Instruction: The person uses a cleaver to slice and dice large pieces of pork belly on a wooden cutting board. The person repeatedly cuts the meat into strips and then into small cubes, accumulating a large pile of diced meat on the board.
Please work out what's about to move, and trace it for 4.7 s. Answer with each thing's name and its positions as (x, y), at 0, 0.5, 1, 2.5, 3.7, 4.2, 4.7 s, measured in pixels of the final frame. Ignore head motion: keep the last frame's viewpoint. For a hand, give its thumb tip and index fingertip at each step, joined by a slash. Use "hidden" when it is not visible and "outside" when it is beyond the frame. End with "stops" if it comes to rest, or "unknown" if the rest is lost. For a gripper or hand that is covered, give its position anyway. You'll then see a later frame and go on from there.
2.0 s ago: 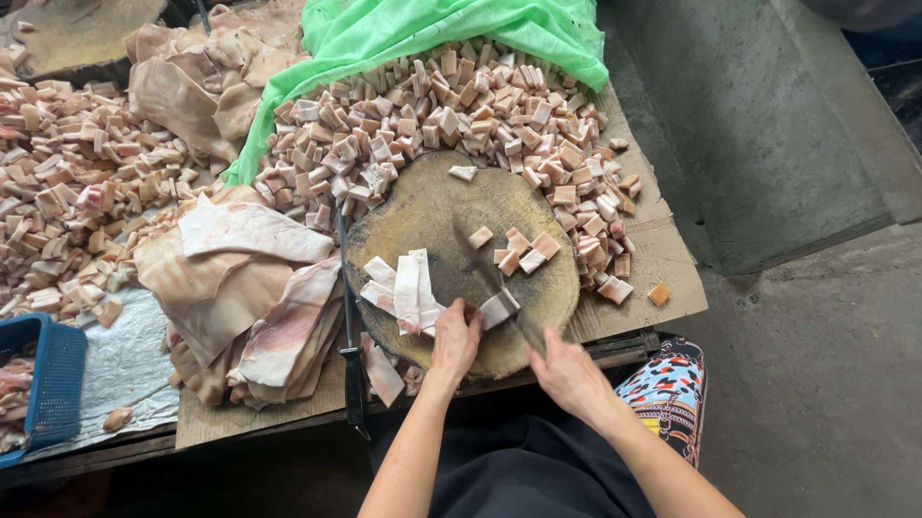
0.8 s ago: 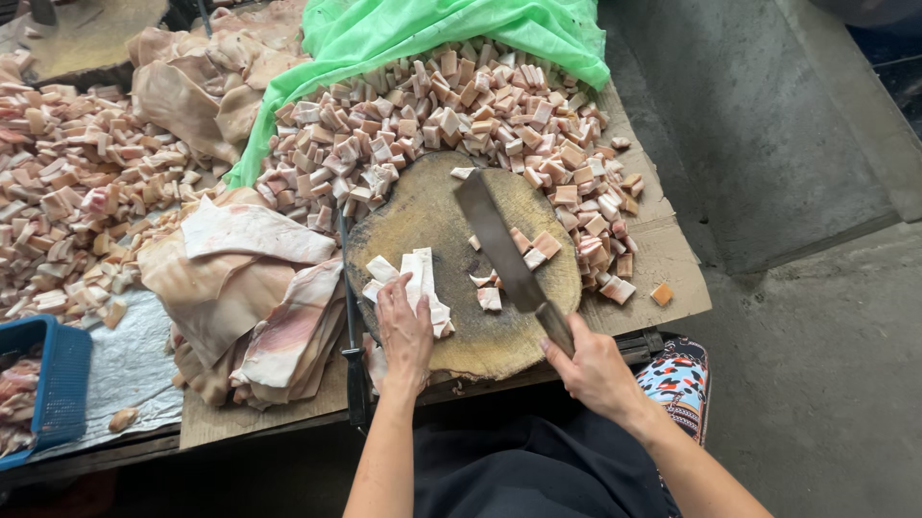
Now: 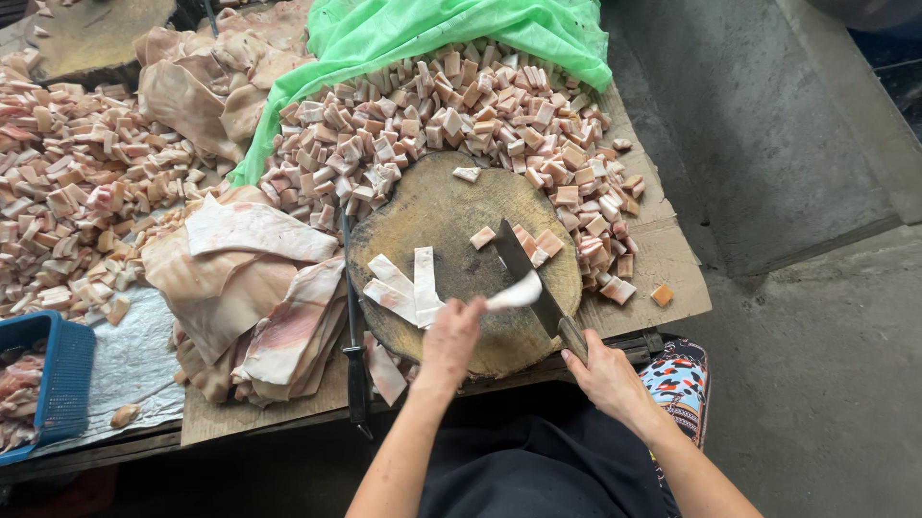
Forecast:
cleaver: (530, 282) (535, 280) (524, 234) (499, 297) (504, 297) (519, 282) (523, 276)
pork belly strip: (511, 295) (524, 331) (496, 312) (505, 317) hidden hidden hidden
pork belly strip: (392, 276) (392, 276) (392, 276) (392, 276) (389, 274) (410, 295) (470, 320)
pork belly strip: (389, 299) (389, 299) (389, 299) (389, 299) (379, 296) (354, 328) (384, 362)
pork belly strip: (425, 283) (425, 283) (425, 283) (425, 283) (424, 270) (376, 281) (387, 290)
left hand: (474, 320)/(481, 301) (500, 332)/(486, 316) (471, 321)/(464, 318) (490, 314)/(482, 313) (449, 306)/(419, 277) (425, 308)/(405, 295) (442, 324)/(440, 316)
right hand: (564, 349)/(580, 338) (568, 351)/(584, 346) (565, 328)/(577, 315) (535, 352)/(550, 333) (544, 366)/(555, 359) (553, 341)/(571, 341) (554, 337)/(569, 336)

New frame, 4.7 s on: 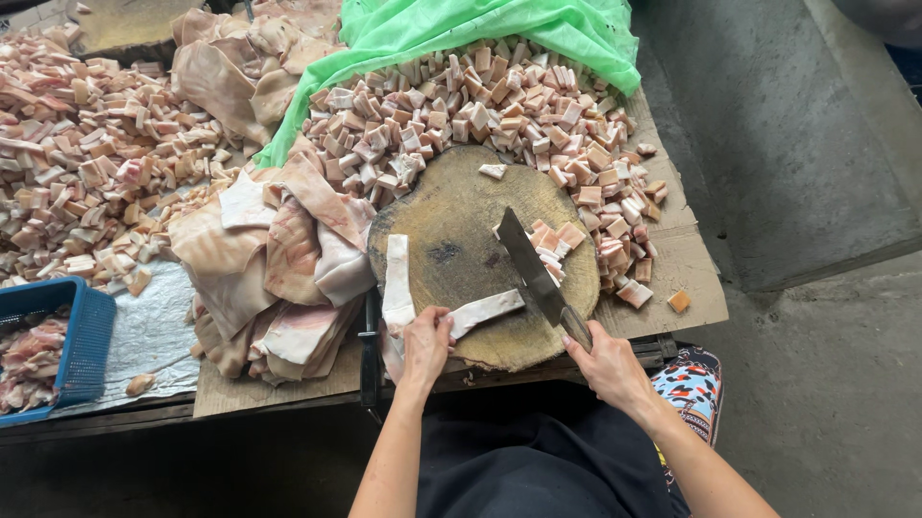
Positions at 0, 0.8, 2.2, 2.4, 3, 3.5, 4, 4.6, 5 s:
cleaver: (534, 273) (514, 226) (485, 265) (482, 286) (469, 308) (511, 280) (514, 281) (507, 225) (501, 273)
pork belly strip: (389, 345) (389, 345) (389, 345) (389, 345) (389, 345) (384, 319) (378, 294) (474, 311) (465, 320)
left hand: (451, 317)/(449, 310) (457, 322)/(456, 318) (468, 314)/(469, 310) (468, 313)/(470, 310) (339, 326)/(338, 317) (405, 341)/(380, 320) (376, 306)/(378, 294) (445, 326)/(443, 315) (443, 326)/(439, 320)
right hand: (563, 335)/(578, 336) (545, 323)/(562, 317) (519, 348)/(533, 336) (518, 354)/(532, 347) (509, 369)/(521, 359) (538, 348)/(555, 344) (548, 340)/(561, 328) (541, 325)/(554, 318) (537, 334)/(549, 331)

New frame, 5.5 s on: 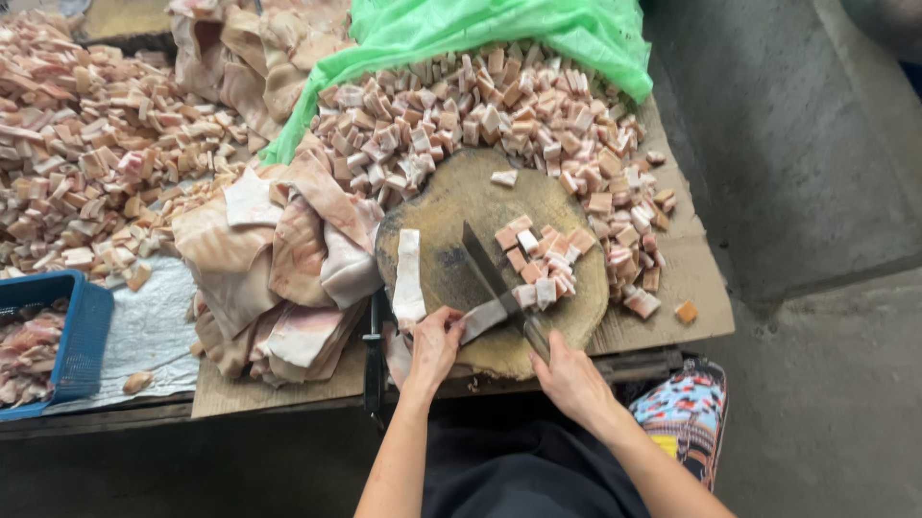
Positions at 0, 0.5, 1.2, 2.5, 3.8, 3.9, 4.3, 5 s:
cleaver: (498, 285) (505, 225) (477, 276) (534, 288) (490, 272) (495, 250) (487, 279) (487, 277)
pork belly strip: (409, 275) (409, 275) (409, 275) (436, 260) (452, 318) (455, 318) (465, 315) (464, 317)
left hand: (460, 320)/(458, 312) (468, 315)/(465, 314) (464, 314)/(464, 311) (442, 299)/(431, 291) (422, 333)/(413, 326) (427, 332)/(418, 324) (438, 331)/(429, 322) (446, 326)/(436, 322)
right hand: (528, 346)/(548, 339) (532, 331)/(546, 320) (506, 352)/(524, 342) (566, 357)/(582, 345) (525, 338)/(539, 334) (531, 331)/(543, 327) (519, 337)/(535, 327) (526, 343)/(539, 343)

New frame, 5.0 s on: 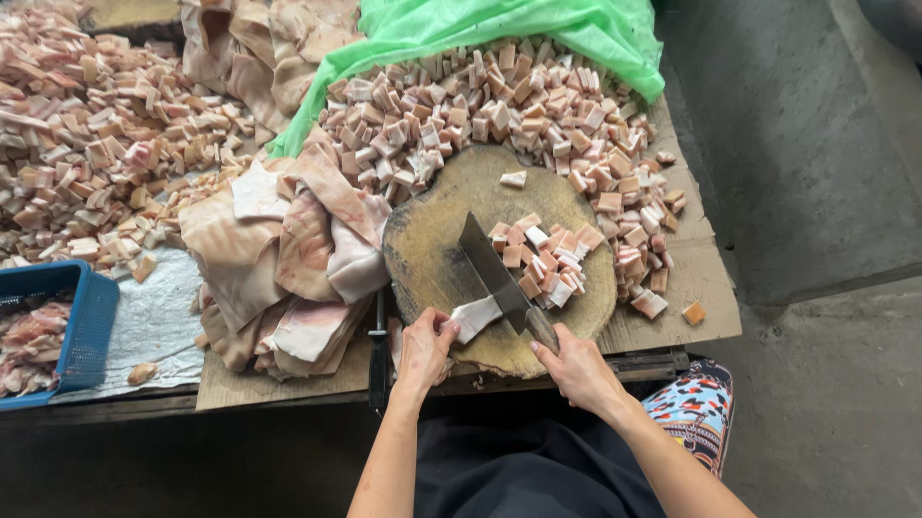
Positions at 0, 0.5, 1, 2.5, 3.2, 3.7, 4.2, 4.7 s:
cleaver: (498, 276) (488, 284) (497, 249) (482, 253) (579, 246) (600, 256) (586, 241) (583, 243)
pork belly strip: (475, 317) (479, 317) (485, 313) (478, 313) (479, 295) hidden hidden hidden
bunch of diced pork: (546, 258) (546, 258) (546, 258) (546, 258) (546, 258) (569, 222) (543, 76) hidden
left hand: (455, 324)/(446, 320) (460, 321)/(452, 318) (465, 315)/(459, 310) (477, 321)/(470, 324) (475, 306)/(474, 303) (557, 267)/(548, 235) (508, 135)/(524, 100) (503, 136)/(509, 109)
right hand: (537, 344)/(550, 344) (523, 344)/(539, 336) (527, 340)/(543, 331) (519, 349)/(531, 338) (598, 333)/(604, 340) (603, 328)/(615, 335) (590, 318)/(603, 314) (586, 315)/(601, 310)

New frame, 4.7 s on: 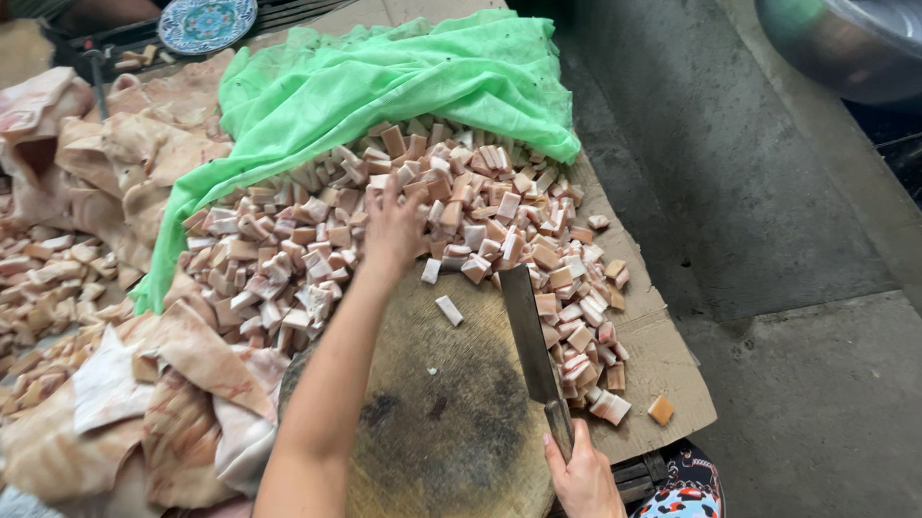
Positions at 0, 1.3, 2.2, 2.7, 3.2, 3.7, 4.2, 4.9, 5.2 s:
cleaver: (530, 342) (545, 378) (532, 404) (477, 415) (525, 416) (523, 405) (508, 386) (490, 417) (487, 387)
tapered pork belly slab: hidden (221, 358) (412, 448) (449, 469) (458, 474) (451, 476) (450, 483) stops
left hand: (417, 231)/(419, 198) (273, 382)/(210, 371) (416, 493)/(433, 482) outside (423, 441)/(424, 422) (409, 457)/(405, 450) (668, 423)/(665, 413) (672, 406)/(668, 348) (668, 412)/(631, 377)
right hand: (547, 438)/(564, 423) (581, 479)/(594, 466) (567, 499)/(585, 479) outside/(539, 488) (557, 506)/(573, 480) (558, 497)/(576, 476) (548, 488)/(564, 460) outside/(521, 504) (528, 507)/(542, 469)

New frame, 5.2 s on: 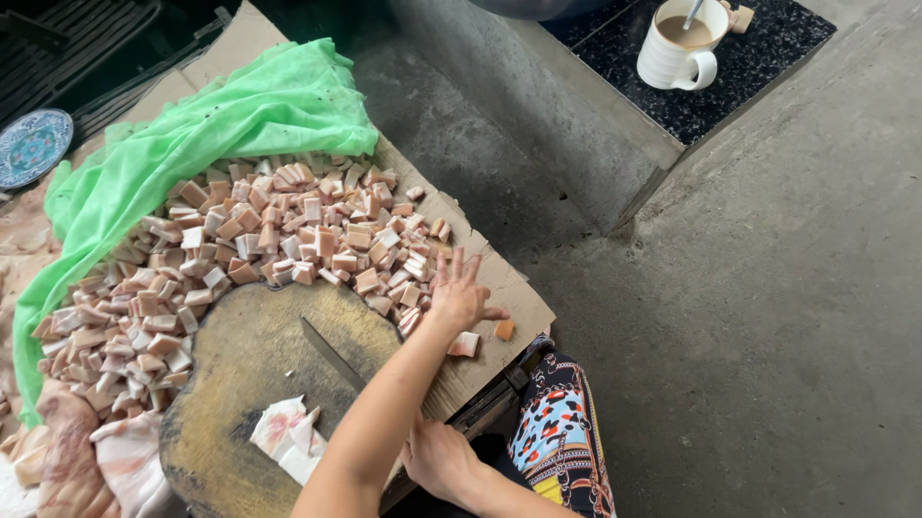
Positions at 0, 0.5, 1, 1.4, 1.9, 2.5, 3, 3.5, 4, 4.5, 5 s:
cleaver: (339, 363) (342, 355) (351, 374) (267, 397) (196, 348) (280, 403) (246, 369) (302, 428) (303, 435) (273, 418) (375, 360)
tapered pork belly slab: (295, 445) (295, 445) (312, 473) (315, 462) (275, 498) (321, 467) (326, 457) (298, 466) (305, 455) (230, 414) (350, 396)
long pointed pork strip: hidden hidden hidden hidden hidden hidden hidden hidden hidden (276, 489) (246, 446)
left hand: (507, 321)/(481, 305) (362, 321)/(456, 306) (254, 436)/(249, 426) (304, 429)/(279, 411) (269, 448)/(242, 431) (317, 418)/(297, 410) (308, 420)/(295, 404) (275, 448)/(272, 442) (279, 457)/(273, 457) outside (297, 373)/(282, 360)
right hand: (404, 445)/(415, 411) (400, 427)/(415, 393) (400, 424)/(415, 394) (333, 462)/(351, 432) (297, 471)/(319, 436) (332, 451)/(351, 424) (300, 416)/(327, 403) (363, 487)/(376, 449) (360, 480)/(376, 450) (336, 470)/(351, 438) (420, 426)/(442, 403)

